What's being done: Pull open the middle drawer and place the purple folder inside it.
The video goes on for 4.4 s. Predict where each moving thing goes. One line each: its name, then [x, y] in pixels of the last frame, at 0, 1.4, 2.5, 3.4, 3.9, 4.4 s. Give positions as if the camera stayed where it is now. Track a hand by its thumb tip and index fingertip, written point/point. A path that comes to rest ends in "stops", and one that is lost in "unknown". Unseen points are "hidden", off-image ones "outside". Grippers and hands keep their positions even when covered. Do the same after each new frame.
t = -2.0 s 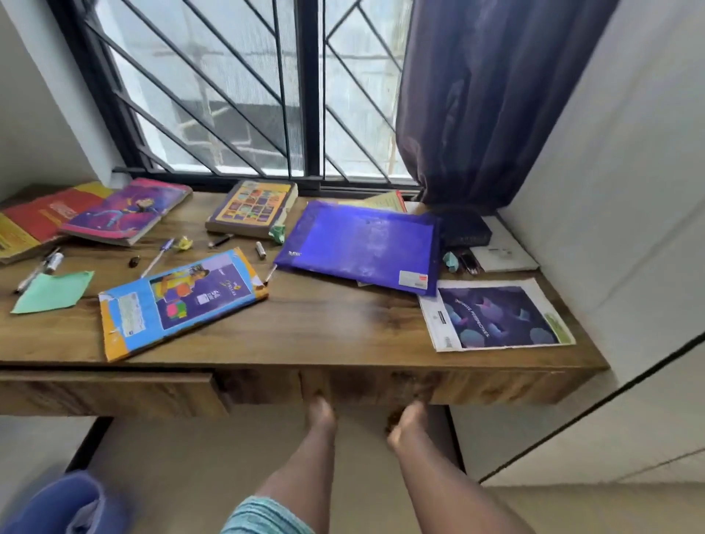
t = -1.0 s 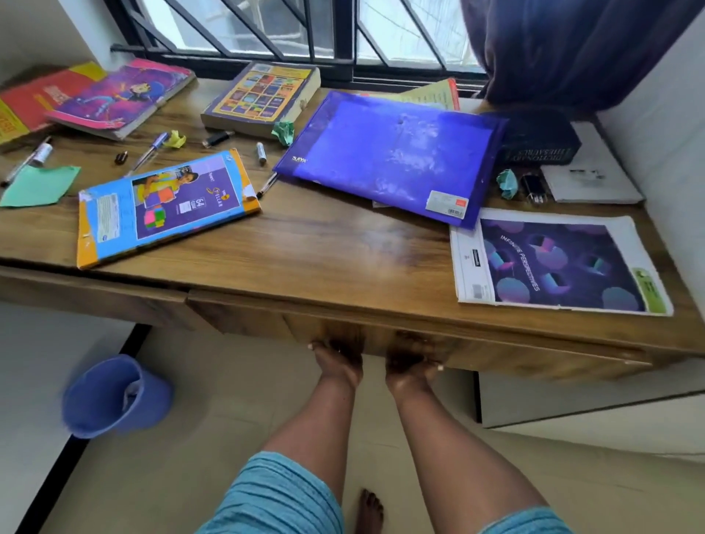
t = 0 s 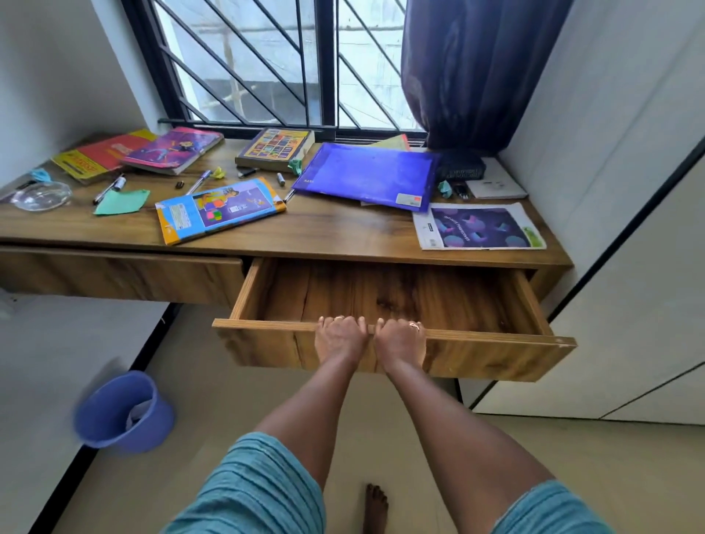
wide wooden drawer: [391, 317] [395, 384] [378, 334] stops
purple plastic folder: [367, 175] [367, 175] [367, 175] [370, 166] [364, 100] [330, 237]
left hand: [360, 315]/[347, 328] [353, 485]/[340, 500] [376, 214]/[371, 222] [365, 192]/[364, 195] [295, 116]/[315, 133] [293, 226]/[311, 219]
right hand: [384, 315]/[390, 329] [391, 482]/[386, 487] [424, 222]/[434, 228] [420, 188]/[418, 176] [434, 143]/[426, 118] [425, 266]/[422, 235]

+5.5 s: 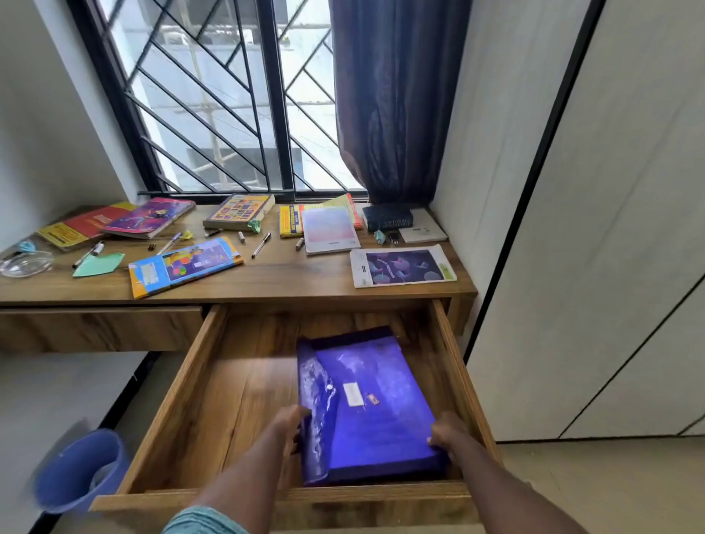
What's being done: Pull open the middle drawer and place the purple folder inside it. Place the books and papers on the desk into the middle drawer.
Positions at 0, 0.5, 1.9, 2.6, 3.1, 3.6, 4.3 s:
purple plastic folder: [366, 405] [391, 384] stops
dark purple notebook with white border: [402, 266] [402, 266] [402, 266] [402, 266] [399, 265] [401, 277] [390, 276]
left hand: [309, 418]/[312, 425] [333, 402]/[338, 393] [332, 388]/[332, 376] [322, 338]/[324, 328] [360, 271]/[354, 271] [358, 278]/[354, 282] [354, 266]/[346, 251]
right hand: [429, 442]/[433, 438] [434, 416]/[447, 397] [376, 392]/[393, 373] [362, 336]/[378, 324] [423, 271]/[435, 273] [435, 279]/[460, 282] [413, 269]/[411, 298]

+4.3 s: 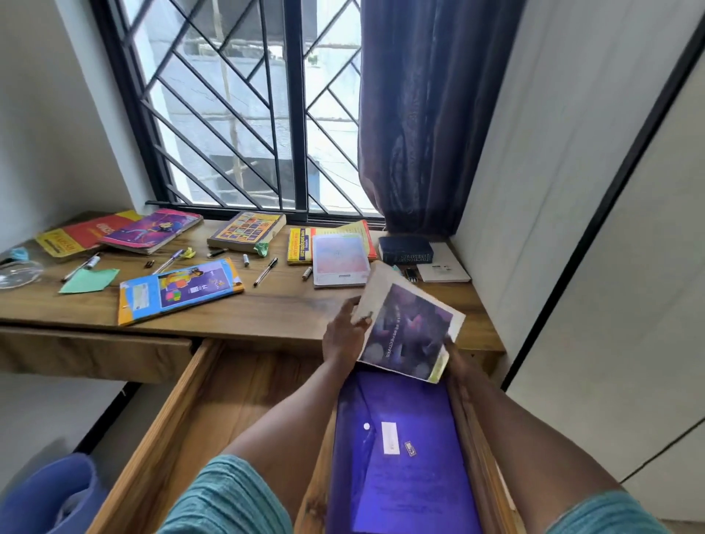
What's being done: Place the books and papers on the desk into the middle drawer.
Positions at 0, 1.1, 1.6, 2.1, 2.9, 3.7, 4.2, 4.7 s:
dark purple notebook with white border: [408, 327] [416, 440] [411, 427] [414, 422] [413, 418] [404, 388] stops
pastel pink and blue notebook: [340, 259] [340, 259] [340, 259] [340, 259] [340, 259] [339, 257] [342, 240] [330, 238]
left hand: [367, 317]/[360, 297] [376, 455]/[381, 437] [373, 429]/[377, 421] [378, 433]/[372, 414] [361, 388]/[353, 375] [314, 282]/[315, 281] [322, 280]/[322, 274] [329, 248]/[321, 232]
right hand: [436, 325]/[429, 354] [435, 447]/[444, 426] [434, 438]/[454, 407] [407, 433]/[426, 412] [404, 397]/[414, 386] [352, 280]/[370, 277] [358, 251]/[362, 242] [323, 276]/[323, 267]

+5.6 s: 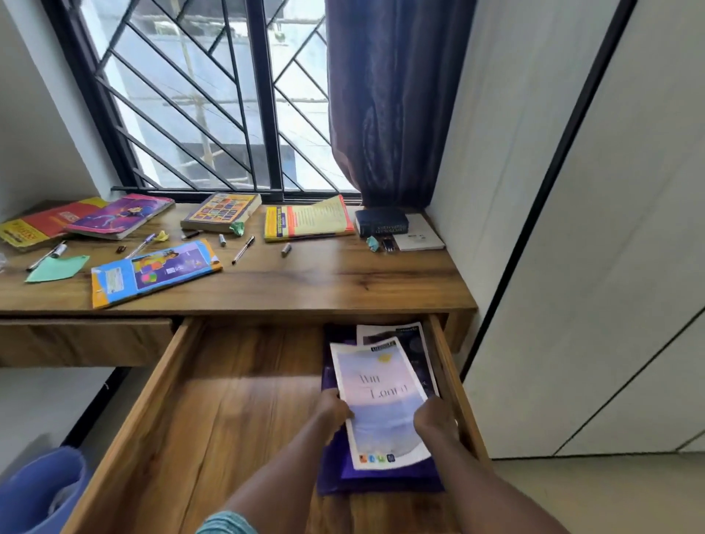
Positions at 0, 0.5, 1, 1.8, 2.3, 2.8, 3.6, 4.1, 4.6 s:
pastel pink and blue notebook: [382, 402] [391, 374] [395, 370] [401, 352] [401, 352] [401, 352] [401, 352] [401, 352] hidden
blue and orange notebook: [155, 271] [155, 271] [155, 271] [155, 271] [156, 269] [153, 281] [232, 272] [356, 380] [395, 382]
left hand: [350, 419]/[351, 401] [362, 391]/[361, 372] [368, 385]/[365, 357] [189, 343]/[191, 324] [152, 287]/[128, 276] [145, 314]/[119, 283] [177, 302]/[171, 284] [326, 398]/[320, 389] [368, 387]/[357, 386]
right hand: [430, 412]/[431, 408] [400, 402]/[414, 367] [382, 436]/[389, 389] [261, 333]/[264, 328] [191, 275]/[206, 267] [199, 269]/[207, 270] [250, 290]/[249, 285] [380, 390]/[389, 385] [421, 386]/[433, 376]

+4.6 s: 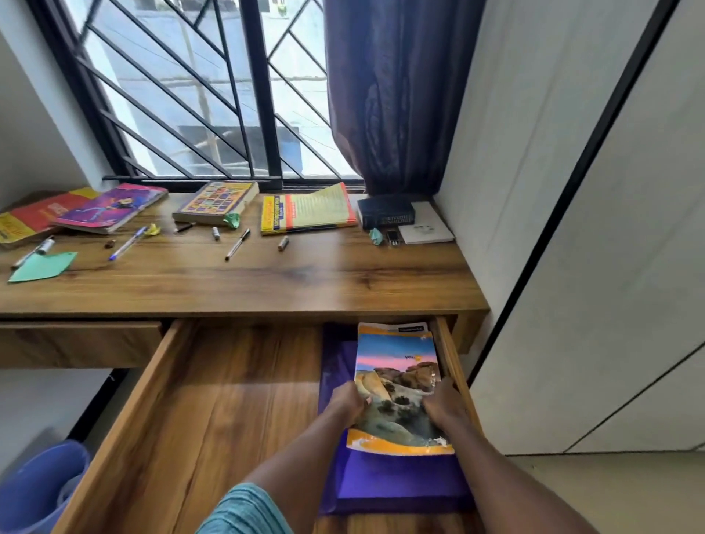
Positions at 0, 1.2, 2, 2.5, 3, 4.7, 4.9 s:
blue and orange notebook: [398, 388] [397, 358] stops
thick notebook with pink and green cyclist covers: [110, 206] [110, 206] [110, 206] [110, 206] [110, 206] [52, 300] [26, 348]
left hand: [368, 398]/[357, 395] [300, 412]/[312, 423] outside outside [11, 234]/[26, 231] outside outside
right hand: [426, 398]/[439, 386] [343, 432]/[337, 375] outside [3, 303]/[22, 279] [62, 249]/[76, 239] [34, 282]/[44, 284] [2, 350]/[56, 322]

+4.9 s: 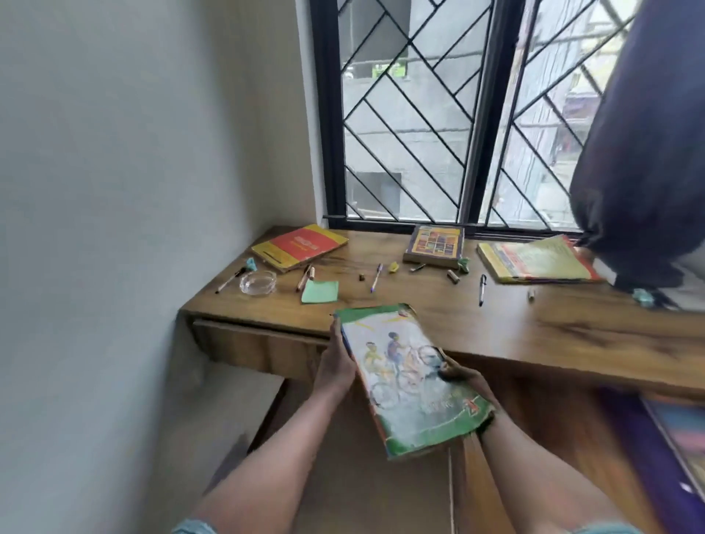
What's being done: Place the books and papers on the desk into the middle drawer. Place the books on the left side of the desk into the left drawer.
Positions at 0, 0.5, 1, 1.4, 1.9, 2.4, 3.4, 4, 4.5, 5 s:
thick notebook with pink and green cyclist covers: [408, 377] outside outside outside outside outside hidden hidden hidden hidden
left hand: [352, 347]/[335, 316] [507, 475]/[519, 478] [687, 510]/[682, 507] outside/[702, 470] outside/[682, 438] [664, 458]/[653, 438] [273, 371]/[285, 345] [251, 277]/[259, 268] [263, 247]/[263, 250] [264, 245]/[269, 241]
right hand: [438, 380]/[420, 355] outside/[641, 508] outside outside outside [669, 461]/[654, 439] [303, 379]/[305, 367] [297, 265]/[298, 270] unknown

